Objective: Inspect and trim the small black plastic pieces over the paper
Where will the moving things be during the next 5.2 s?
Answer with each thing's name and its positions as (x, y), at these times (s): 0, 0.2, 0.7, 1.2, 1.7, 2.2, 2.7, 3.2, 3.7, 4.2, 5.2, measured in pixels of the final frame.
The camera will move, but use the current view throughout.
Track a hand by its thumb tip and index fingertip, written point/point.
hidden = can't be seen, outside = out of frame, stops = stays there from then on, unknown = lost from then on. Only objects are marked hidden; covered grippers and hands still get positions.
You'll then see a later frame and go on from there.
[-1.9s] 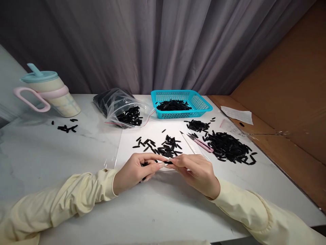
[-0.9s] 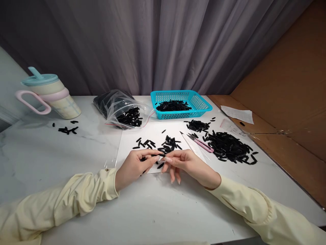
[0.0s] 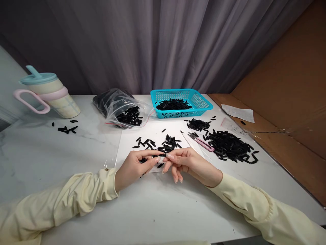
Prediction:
small black plastic piece: (162, 155) (162, 155) (164, 158) (173, 154) (196, 121) hidden hidden hidden hidden hidden hidden
small black plastic piece: hidden hidden hidden hidden hidden (152, 151) (162, 154) stops
left hand: (158, 158)/(164, 155) (158, 158)/(163, 154) (159, 160)/(165, 155) (159, 155)/(164, 148) (154, 145)/(163, 145) (153, 143)/(162, 145) (158, 150)/(159, 159) (160, 155)/(156, 169) (159, 154)/(163, 161) (159, 153)/(156, 168) (158, 157)/(165, 154)
right hand: (167, 155)/(164, 164) (168, 155)/(165, 164) (167, 160)/(166, 170) (176, 150)/(178, 160) (195, 123)/(196, 126) (158, 160)/(149, 161) (167, 153)/(162, 156) (167, 154)/(163, 153) (167, 153)/(167, 154) (169, 151)/(170, 154) (167, 155)/(166, 156)

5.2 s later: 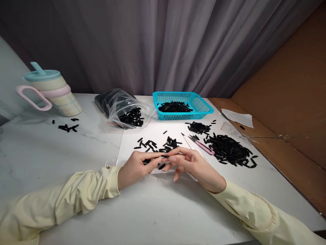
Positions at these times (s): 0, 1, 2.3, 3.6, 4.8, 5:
left hand: (160, 159)/(167, 156) (160, 159)/(167, 155) (159, 159)/(167, 156) (149, 135)/(151, 152) (159, 148)/(162, 156) (163, 152)/(161, 164)
right hand: (170, 157)/(168, 158) (168, 159)/(168, 158) (169, 155)/(168, 160) (148, 152)/(142, 150) (168, 159)/(163, 157) (167, 160)/(162, 157)

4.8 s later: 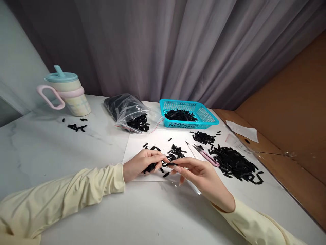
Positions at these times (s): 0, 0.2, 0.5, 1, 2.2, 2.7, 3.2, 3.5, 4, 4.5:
left hand: (166, 155)/(168, 164) (170, 160)/(167, 171) (172, 167)/(167, 175) (166, 156)/(169, 160) (167, 164)/(170, 163) (167, 165)/(170, 164) (167, 167)/(170, 166) (166, 165)/(170, 163) stops
right hand: (175, 167)/(170, 164) (174, 168)/(169, 165) (175, 166)/(171, 166) (179, 158)/(177, 165) (177, 159)/(172, 170) (176, 163)/(169, 169) (175, 164)/(170, 172) (175, 164)/(170, 170) (176, 161)/(171, 172) (176, 161)/(170, 171)

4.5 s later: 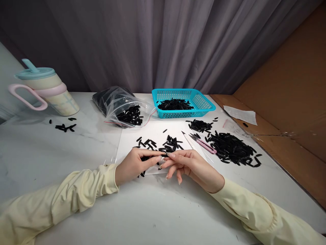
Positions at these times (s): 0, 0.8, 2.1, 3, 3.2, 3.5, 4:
right hand: (169, 153)/(164, 163) (168, 155)/(163, 162) (169, 156)/(163, 158) (171, 153)/(164, 159) (170, 153)/(164, 160) (171, 157)/(165, 155) (170, 158)/(167, 153)

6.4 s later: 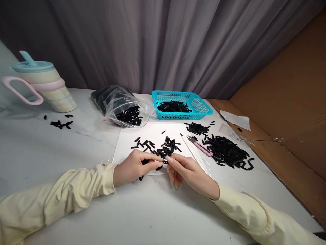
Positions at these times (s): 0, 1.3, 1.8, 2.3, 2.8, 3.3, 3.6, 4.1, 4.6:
left hand: (161, 163)/(165, 164) (160, 155)/(154, 166) (159, 155)/(157, 164) (158, 155)/(162, 158) (157, 156)/(162, 156) (157, 158)/(162, 157) (157, 157)/(163, 154) (160, 160)/(162, 162) (163, 162)/(162, 165)
right hand: (167, 155)/(171, 170) (166, 155)/(165, 169) (165, 155)/(165, 166) (166, 157)/(165, 164) (167, 157)/(165, 161) (167, 158)/(165, 161) (167, 157)/(166, 161) (168, 156)/(168, 163) (176, 149)/(177, 149)

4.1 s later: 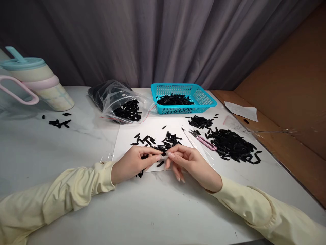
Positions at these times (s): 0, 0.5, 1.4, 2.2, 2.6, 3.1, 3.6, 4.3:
white pencil: (194, 146) (194, 146) (224, 142) (230, 140) (211, 153) (209, 154) (201, 165) (193, 181)
small black plastic piece: (164, 154) (163, 156) (163, 151) (160, 146) (159, 146) stops
left hand: (160, 156)/(164, 158) (164, 158)/(163, 161) (160, 153)/(162, 157) (161, 149)/(158, 159) (160, 149)/(154, 161) (160, 150)/(158, 156) stops
right hand: (168, 152)/(169, 159) (177, 144)/(178, 145) (199, 128)/(206, 130) (180, 147)/(183, 150) (166, 150)/(173, 157) (165, 151)/(174, 157) (163, 150)/(176, 157) (168, 153)/(164, 157)

